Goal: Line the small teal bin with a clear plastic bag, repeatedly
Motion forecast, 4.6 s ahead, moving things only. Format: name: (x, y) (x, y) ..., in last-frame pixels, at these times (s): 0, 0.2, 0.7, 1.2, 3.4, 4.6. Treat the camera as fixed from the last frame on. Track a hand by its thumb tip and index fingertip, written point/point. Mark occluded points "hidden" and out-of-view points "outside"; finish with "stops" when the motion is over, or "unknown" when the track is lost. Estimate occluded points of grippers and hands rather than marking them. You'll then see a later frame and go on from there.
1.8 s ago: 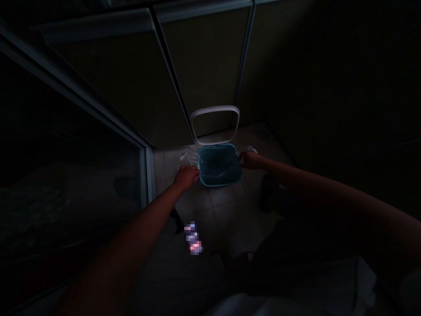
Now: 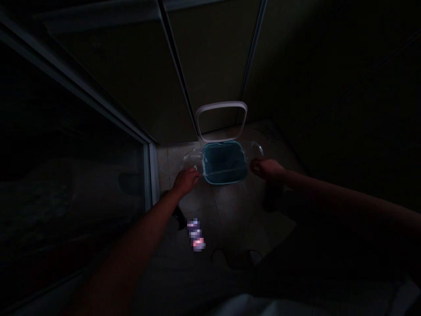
left hand: (198, 178)/(199, 178) (198, 182)/(200, 183) (198, 185)/(199, 187) (199, 181)/(200, 182) (194, 134)/(197, 136) (209, 180)/(204, 161)
right hand: (251, 171)/(251, 169) (254, 174)/(256, 175) (254, 181)/(255, 183) (253, 173)/(249, 170) (245, 137)/(245, 135) (246, 170)/(243, 160)

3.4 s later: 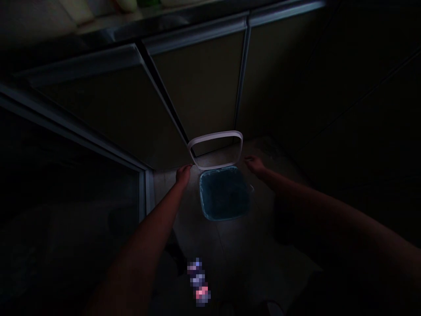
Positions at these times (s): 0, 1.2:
left hand: (190, 164)/(192, 164) (208, 217)/(202, 193)
right hand: (244, 161)/(244, 159) (249, 201)/(245, 188)

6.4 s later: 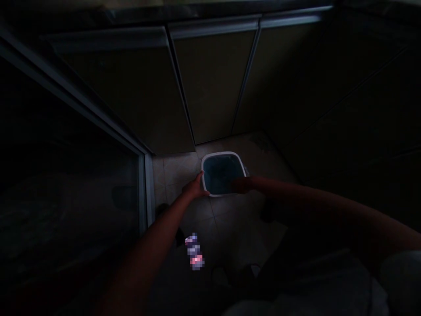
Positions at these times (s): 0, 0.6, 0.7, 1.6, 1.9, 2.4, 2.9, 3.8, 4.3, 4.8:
left hand: (209, 195)/(202, 172) (211, 204)/(206, 208) (207, 198)/(204, 202) (188, 160)/(167, 140) (193, 164)/(186, 147) (209, 203)/(206, 200) (214, 197)/(208, 199) (211, 195)/(201, 188) (202, 188)/(197, 189) unknown

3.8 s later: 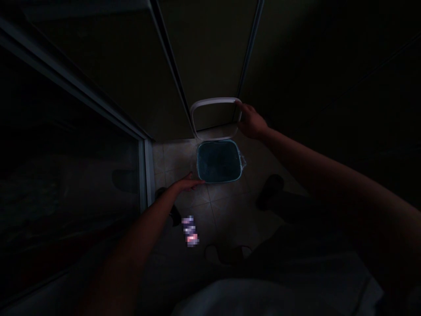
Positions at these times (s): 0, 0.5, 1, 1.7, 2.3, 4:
clear plastic bag: (220, 162) (220, 162) (220, 162) (219, 164) (218, 167) (206, 186)
left hand: (205, 181)/(197, 174) (196, 174)/(192, 175) unknown
right hand: (239, 124)/(236, 101) (244, 129)/(242, 107) (245, 160)/(243, 163) (247, 152)/(247, 157) (256, 136)/(254, 144) (207, 177)/(207, 173)

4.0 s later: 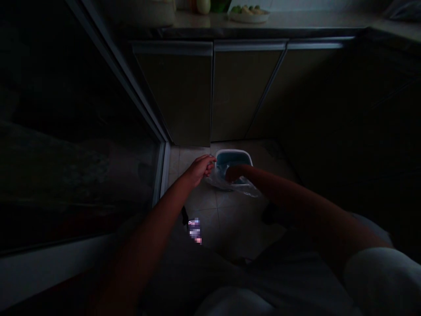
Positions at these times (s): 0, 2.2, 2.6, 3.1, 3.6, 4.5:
clear plastic bag: (229, 180) (282, 238) (248, 222) (237, 206) (233, 201) (238, 193)
left hand: (217, 157)/(216, 160) (164, 205)/(173, 192) (205, 175)/(208, 171) (209, 175)/(206, 177) (210, 170)/(208, 174) (223, 185)/(224, 182)
right hand: (226, 177)/(226, 174) (392, 271)/outside (299, 207)/(308, 220) (269, 188)/(279, 197) unknown

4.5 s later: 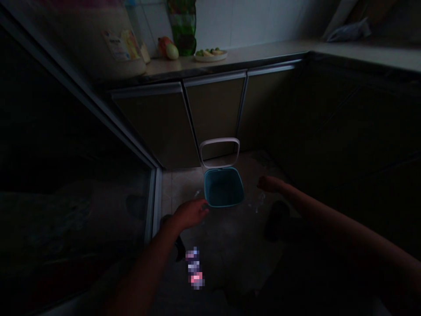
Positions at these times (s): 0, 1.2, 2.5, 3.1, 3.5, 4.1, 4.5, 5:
left hand: (209, 211)/(210, 207) (214, 219)/(215, 215) (194, 167)/(201, 184) (182, 147)/(192, 165) (196, 181)/(195, 183) (200, 192)/(200, 195) (200, 195)/(200, 197) (200, 196)/(200, 197)
right hand: (256, 186)/(261, 187) (254, 206)/(248, 201) (275, 168)/(267, 181) (259, 141)/(254, 158) unknown

